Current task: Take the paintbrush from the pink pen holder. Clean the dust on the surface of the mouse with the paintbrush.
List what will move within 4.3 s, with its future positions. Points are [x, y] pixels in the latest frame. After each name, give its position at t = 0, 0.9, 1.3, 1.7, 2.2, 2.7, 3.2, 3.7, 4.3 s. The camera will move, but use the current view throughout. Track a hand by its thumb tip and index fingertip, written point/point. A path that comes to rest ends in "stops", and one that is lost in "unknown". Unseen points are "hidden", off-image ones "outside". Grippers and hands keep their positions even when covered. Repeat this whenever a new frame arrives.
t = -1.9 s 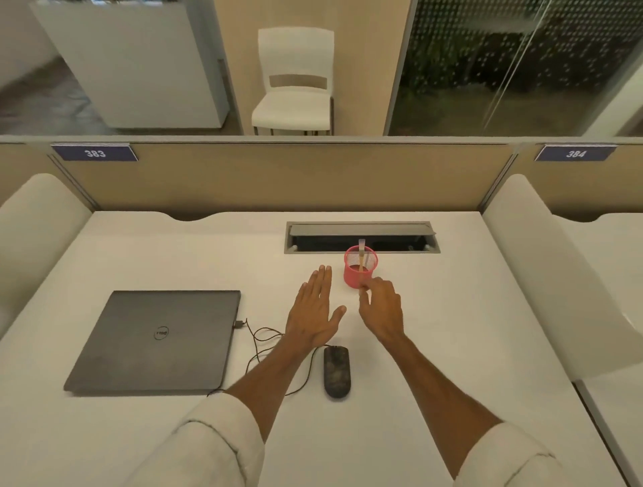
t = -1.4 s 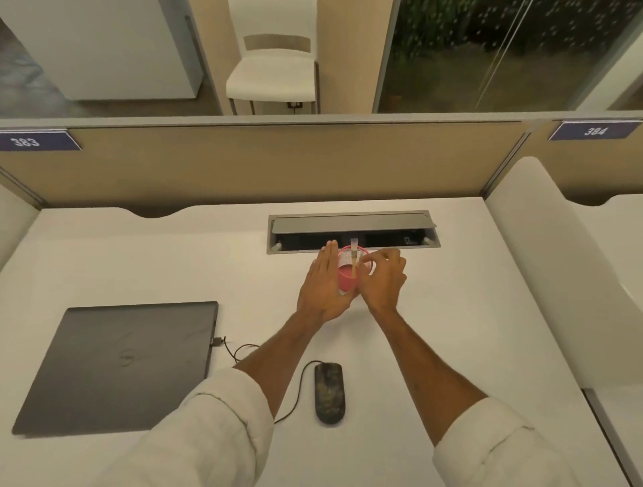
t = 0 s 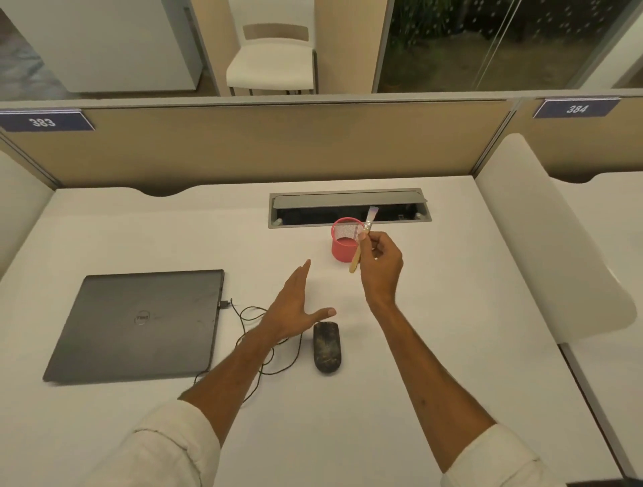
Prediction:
small wooden-handled paintbrush: [364, 239] [363, 327] [359, 335] [356, 335] [360, 349] [372, 386] [375, 448] outside outside
black wired computer mouse: [327, 347] [327, 347] [327, 347] [328, 346] [331, 361] [338, 403] [327, 483] outside outside
left hand: [336, 307]/[308, 261] [335, 382]/[309, 315] [336, 379]/[315, 312] [337, 377]/[319, 313] [343, 398]/[323, 325] [354, 449]/[330, 366] outside/[324, 439] outside outside
right hand: [365, 237]/[365, 237] [365, 327]/[363, 328] [363, 324]/[353, 331] [359, 324]/[350, 331] [361, 338]/[353, 346] [374, 375]/[361, 386] [382, 435]/[379, 438] outside outside

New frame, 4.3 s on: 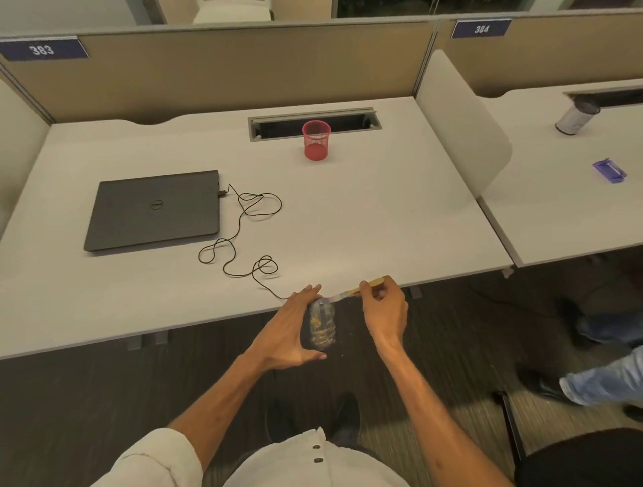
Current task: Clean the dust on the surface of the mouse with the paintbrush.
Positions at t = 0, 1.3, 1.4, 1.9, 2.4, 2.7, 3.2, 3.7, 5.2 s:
small wooden-handled paintbrush: [357, 290] [373, 304] [374, 301] [378, 308] [373, 311] [365, 306] [367, 307] [376, 311] [366, 323]
right hand: [364, 282]/[367, 286] [382, 298]/[383, 299] [384, 295]/[384, 295] [386, 302]/[388, 304] [382, 305]/[383, 307] [375, 301]/[376, 300] [377, 302]/[379, 302] [386, 306]/[388, 308] [375, 317]/[378, 318]

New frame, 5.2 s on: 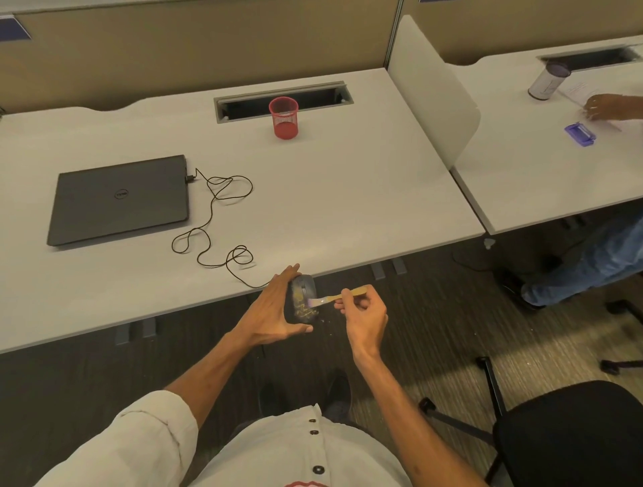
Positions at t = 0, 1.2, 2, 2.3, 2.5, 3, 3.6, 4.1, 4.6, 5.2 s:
small wooden-handled paintbrush: [338, 297] [340, 303] [363, 302] [340, 308] [335, 316] [331, 318] [350, 305] [331, 313] [315, 322] [319, 316]
black wired computer mouse: [304, 298] [306, 297] [317, 297] [320, 295] [319, 294] stops
left hand: [315, 326]/[298, 269] [318, 325]/[298, 268] [329, 326]/[309, 270] [333, 321]/[311, 266] [334, 320]/[309, 266] stops
right hand: [346, 291]/[349, 292] [347, 299]/[351, 299] [370, 298]/[372, 301] [342, 313]/[342, 308] [336, 321]/[337, 316] [332, 322]/[333, 318] [356, 310]/[356, 306] [334, 316]/[335, 312] [315, 327]/[316, 320] [321, 319]/[321, 314]

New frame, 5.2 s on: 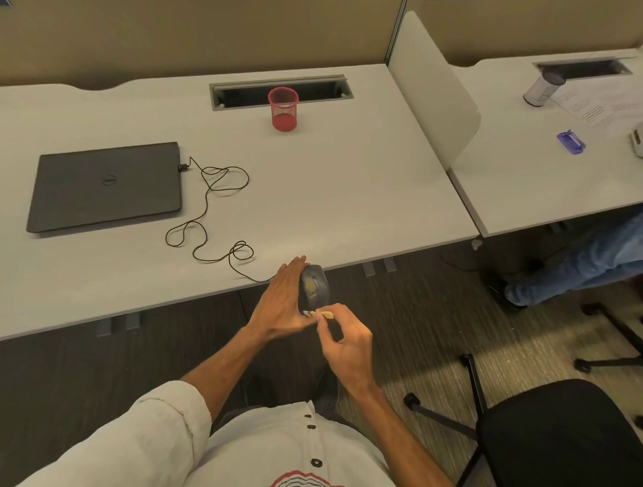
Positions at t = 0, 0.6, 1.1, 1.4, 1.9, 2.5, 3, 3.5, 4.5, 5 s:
small wooden-handled paintbrush: [318, 314] [317, 312] [320, 308] [331, 297] [327, 301] [320, 308] [313, 311] [320, 295] [326, 294] [318, 293]
left hand: [329, 316]/[304, 261] [326, 313]/[303, 262] [328, 314]/[303, 260] [330, 314]/[302, 260] [335, 316]/[309, 261] [334, 315]/[313, 261] [334, 314]/[313, 259] [333, 310]/[315, 257] [327, 323]/[315, 274] [326, 318]/[313, 269]
right hand: [320, 318]/[320, 312] [315, 320]/[317, 312] [325, 314]/[325, 305] [331, 305]/[334, 295] [329, 311]/[332, 301] [322, 315]/[324, 304] [313, 318]/[315, 307] [320, 303]/[322, 290] [328, 301]/[329, 291] [319, 301]/[320, 288]

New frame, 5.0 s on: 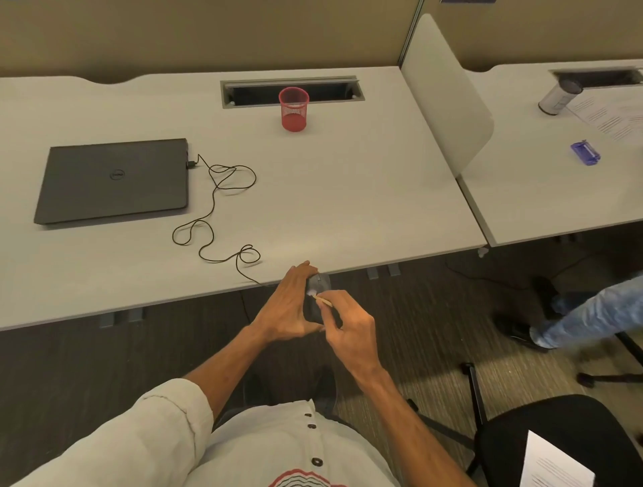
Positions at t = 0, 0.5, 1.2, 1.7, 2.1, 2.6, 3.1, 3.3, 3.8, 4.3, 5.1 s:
small wooden-handled paintbrush: [320, 298] [317, 289] [310, 284] [319, 281] [318, 302] [308, 290] [309, 281] [310, 294] [314, 286] [335, 267] [334, 281]
black wired computer mouse: [318, 295] [317, 292] [314, 289] [313, 291] [310, 290] [308, 289] [307, 288] [305, 285] [309, 284] [311, 284] [309, 279]
left hand: [327, 323]/[317, 273] [329, 319]/[316, 263] [327, 317]/[314, 261] [325, 321]/[311, 262] [321, 321]/[310, 263] [320, 319]/[308, 261] [321, 316]/[307, 260] [319, 312]/[303, 258] [323, 313]/[304, 255] [323, 315]/[305, 257] [322, 310]/[302, 252]
right hand: [321, 306]/[322, 294] [318, 294]/[318, 284] [310, 289]/[309, 275] [321, 287]/[322, 275] [320, 300]/[320, 295] [314, 292]/[311, 287] [315, 281]/[314, 272] [311, 293]/[311, 285] [318, 288]/[317, 281] [335, 265]/[339, 264] [338, 270]/[344, 274]

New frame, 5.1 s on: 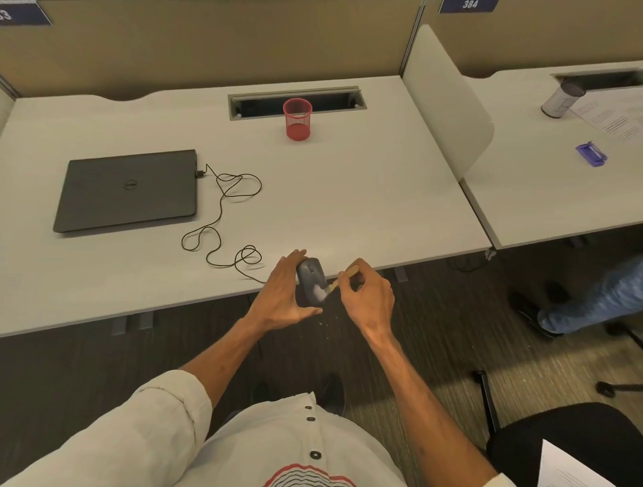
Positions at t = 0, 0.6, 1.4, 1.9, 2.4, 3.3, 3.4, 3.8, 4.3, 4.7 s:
small wooden-handled paintbrush: [337, 282] [335, 282] [324, 271] [330, 276] [336, 284] [336, 274] [341, 272] [331, 270] [328, 265] [345, 260]
black wired computer mouse: [312, 281] [312, 278] [308, 274] [303, 272] [302, 271] [299, 270] [299, 271] [302, 275] stops
left hand: [325, 311]/[305, 255] [325, 306]/[304, 253] [322, 303]/[299, 248] [319, 303]/[293, 248] [319, 300]/[292, 246] [316, 298]/[287, 245] [316, 299]/[287, 244] [318, 304]/[291, 249] stops
right hand: [340, 272]/[347, 276] [335, 272]/[342, 277] [322, 270]/[325, 268] [331, 272]/[333, 272] [337, 277]/[341, 275] [340, 269]/[343, 270] [347, 267]/[349, 268] [339, 262]/[340, 266] [341, 257]/[339, 261] [355, 254]/[356, 258]

